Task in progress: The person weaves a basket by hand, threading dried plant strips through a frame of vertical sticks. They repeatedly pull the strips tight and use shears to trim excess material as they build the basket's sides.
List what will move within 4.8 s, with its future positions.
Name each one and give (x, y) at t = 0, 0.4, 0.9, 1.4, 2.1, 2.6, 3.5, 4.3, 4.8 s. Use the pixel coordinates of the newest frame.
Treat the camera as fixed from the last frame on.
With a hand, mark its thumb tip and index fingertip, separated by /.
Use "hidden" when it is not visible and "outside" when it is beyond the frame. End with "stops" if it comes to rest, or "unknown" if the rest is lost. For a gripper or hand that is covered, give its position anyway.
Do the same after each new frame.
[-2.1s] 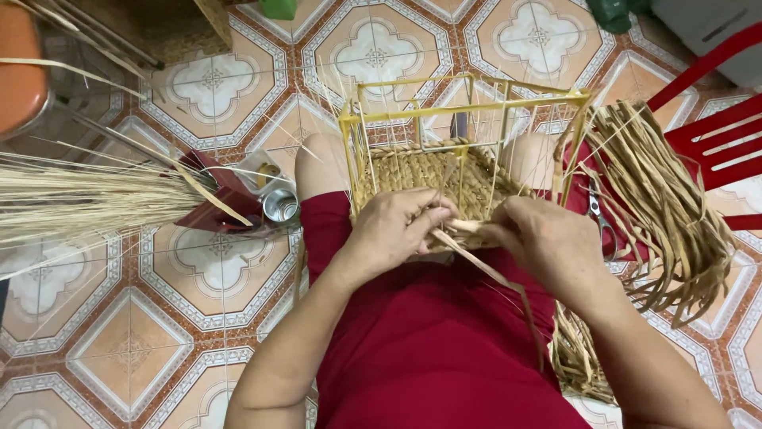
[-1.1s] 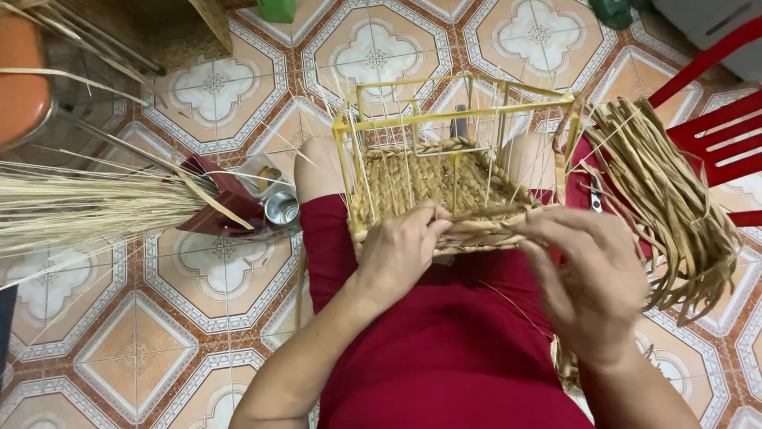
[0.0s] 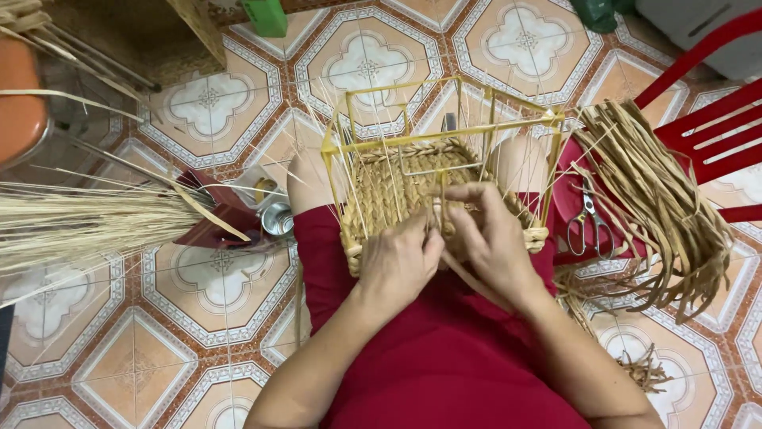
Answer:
left hand: (439, 230)/(430, 220) (440, 227)/(439, 221) (437, 268)/(441, 223) (432, 266)/(439, 228) (447, 254)/(458, 244) (468, 233)/(462, 232) (466, 225)/(472, 227) (477, 232)/(476, 232) (489, 229)/(492, 227)
right hand: (451, 212)/(458, 192) (461, 196)/(453, 182) (512, 205)/(497, 195) (568, 265)/(545, 259) (474, 227)/(473, 213) (513, 272)/(501, 257) (518, 283)/(531, 259) (505, 239)/(501, 233) (540, 246)/(553, 237)

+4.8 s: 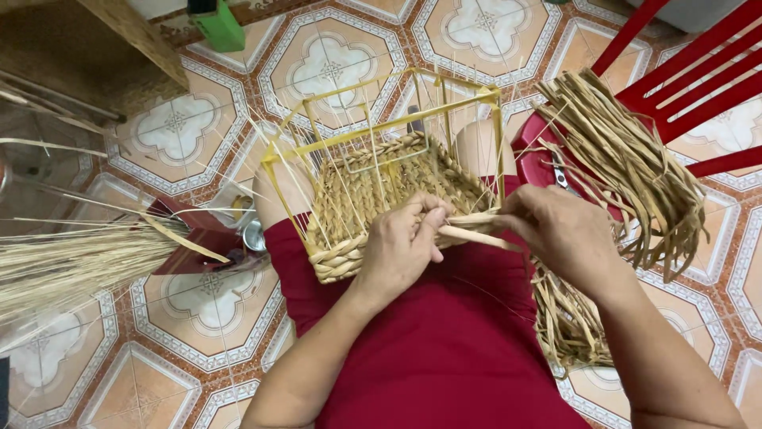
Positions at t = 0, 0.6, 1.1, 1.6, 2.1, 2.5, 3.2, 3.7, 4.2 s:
woven basket with yellow frame: (391, 181) (390, 182) (392, 182) (388, 182) (398, 175) (399, 174) (397, 159) stops
left hand: (446, 215)/(451, 213) (467, 233)/(465, 201) (453, 224)/(456, 218) (464, 213)/(468, 206) (469, 207)/(468, 192) (467, 209)/(466, 201) (468, 204)/(466, 194) (464, 208)/(463, 199) (462, 207)/(461, 196)
right hand: (501, 225)/(512, 214) (497, 247)/(501, 236) (485, 205)/(483, 189) (498, 213)/(505, 190) (526, 203)/(520, 203) (596, 157)/(595, 147) (560, 161)/(569, 155) (568, 134)/(567, 132) (553, 131)/(556, 130)

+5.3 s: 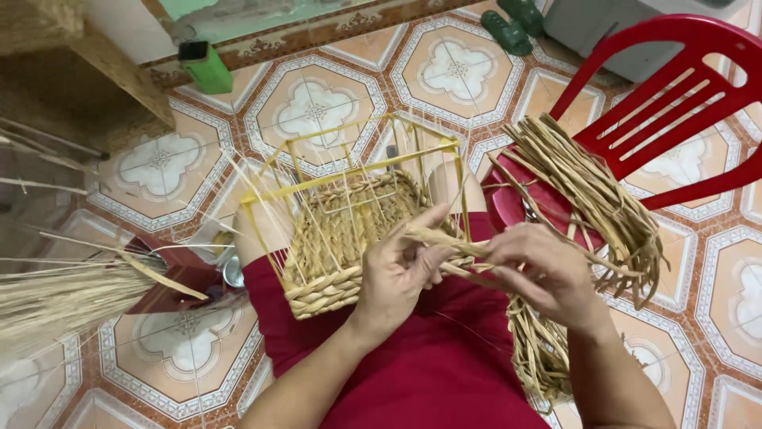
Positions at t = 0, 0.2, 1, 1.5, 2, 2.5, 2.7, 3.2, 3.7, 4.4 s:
woven basket with yellow frame: (360, 220) (355, 229) (349, 232) (345, 230) stops
long dried plant strip: (524, 248) (512, 263) (435, 254) (573, 263) (479, 284) (473, 280) (529, 265) (467, 273) (477, 293) (478, 318)
left hand: (446, 251)/(445, 216) (433, 252)/(442, 236) (427, 266)/(431, 256) (395, 261)/(402, 248) (424, 260)/(419, 242) (416, 284)/(413, 277) (423, 274)/(418, 266) (431, 259)/(430, 247) (423, 254)/(423, 249) (440, 246)/(445, 238)
right hand: (497, 263)/(493, 261) (482, 274)/(478, 267) (429, 267)/(418, 243) (648, 190)/(634, 183) (463, 261)/(461, 248) (432, 269)/(428, 242) (427, 268)/(436, 252) (459, 285)/(461, 276) (443, 249)/(441, 229) (486, 238)/(491, 231)

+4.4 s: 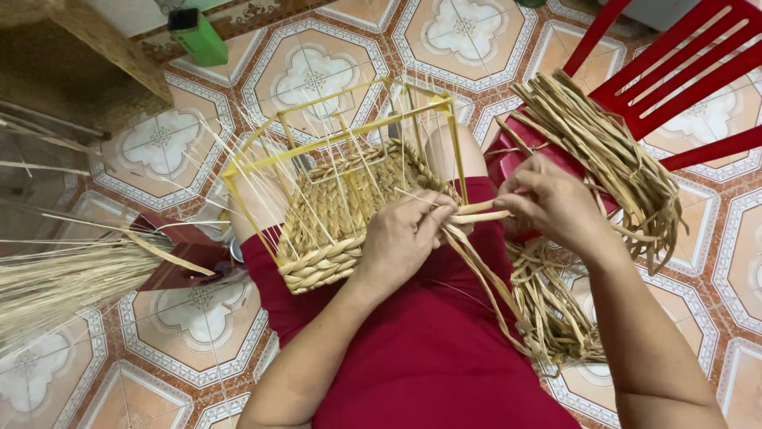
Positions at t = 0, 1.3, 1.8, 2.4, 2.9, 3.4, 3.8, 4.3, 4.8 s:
woven basket with yellow frame: (351, 193) (352, 197) (357, 201) (359, 192) (366, 190) (353, 187) (354, 195) stops
long dried plant strip: (491, 284) (487, 156) (509, 205) (456, 275) (474, 182) (539, 180) (537, 185) (546, 198) (570, 199)
left hand: (452, 211)/(456, 202) (466, 231)/(457, 222) (458, 216)/(449, 223) (436, 202)/(441, 201) (342, 185)/(345, 162) (406, 219)/(418, 207) (451, 226)/(464, 203) (460, 205)/(463, 192) (479, 200)/(460, 187)
right hand: (499, 203)/(504, 196) (475, 202)/(474, 180) (465, 194)/(454, 173) (491, 173)/(474, 171) (521, 167)/(518, 169) (594, 150)/(584, 153) (596, 171)/(569, 169) (496, 236)/(502, 218) (468, 190)/(459, 187)

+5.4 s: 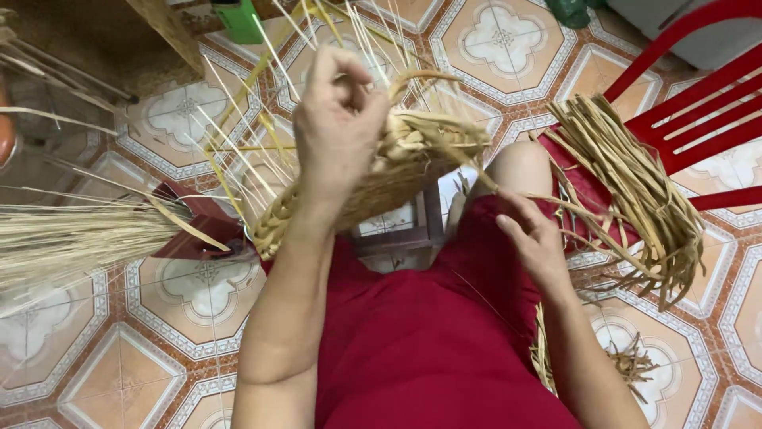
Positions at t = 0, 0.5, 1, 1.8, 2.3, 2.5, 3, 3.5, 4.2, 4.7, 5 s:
woven basket with yellow frame: (351, 143) (426, 160) (408, 184) (402, 174) (397, 172) (397, 175) (407, 169) (408, 170) (400, 168) stops
long dried plant strip: (524, 197) (464, 298) (435, 305) (421, 295) (420, 302) (419, 301) (423, 297) (441, 298) (431, 294) stops
flat dried plant strip: hidden hidden hidden hidden hidden hidden hidden hidden (619, 161) (415, 228) (432, 213)
left hand: (384, 91)/(373, 81) (298, 207)/(293, 180) (289, 233)/(289, 221) (289, 228)/(294, 222) (302, 224)/(300, 212) (299, 226)/(303, 208) (303, 216)/(308, 206) (301, 215)/(303, 205) (287, 216)/(280, 198) (326, 243)/(320, 213) (326, 239)/(326, 228)
right hand: (508, 213)/(507, 190) (565, 172)/(541, 165) (522, 195)/(522, 177) (314, 221)/(306, 214) (287, 242)/(288, 227) (302, 237)/(310, 210) (326, 220)/(333, 210) (589, 139)/(587, 133) (606, 150)/(604, 147) (437, 232)/(425, 215) (360, 245)/(353, 210)

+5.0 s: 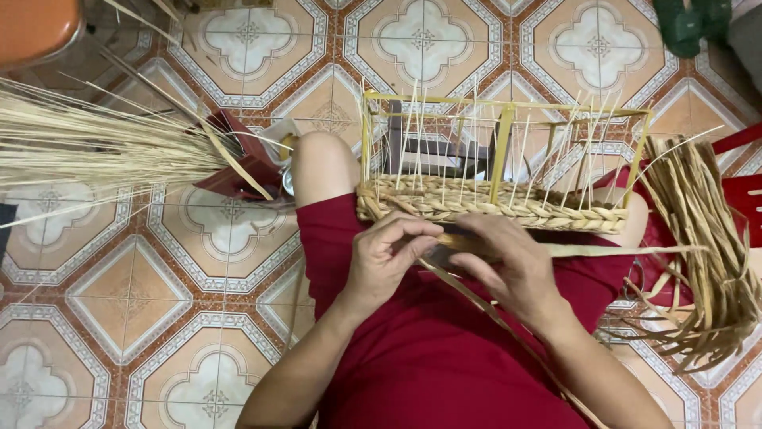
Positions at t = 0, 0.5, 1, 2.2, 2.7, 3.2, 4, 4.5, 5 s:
long dried plant strip: (488, 310) (459, 293) (449, 284) (434, 307) (547, 203) (478, 156) (541, 192) (539, 193) (547, 189)
flat dried plant strip: (560, 250) (542, 251) (539, 231) (543, 251) (518, 250) (425, 227) (482, 270) (428, 232) (564, 240)
left hand: (428, 238)/(432, 227) (375, 197)/(370, 184) (369, 211)/(362, 206) (382, 187)/(385, 181) (399, 211)/(405, 206) (384, 199)/(386, 194) (402, 202)/(406, 193) (380, 187)/(380, 172) (404, 205)/(415, 197)
right hand: (457, 254)/(464, 216) (417, 209)/(422, 199) (385, 202)/(390, 184) (390, 254)/(398, 232) (505, 188)/(489, 175) (413, 206)/(405, 193) (456, 216)/(470, 190) (423, 240)/(442, 198) (426, 210)/(424, 196)

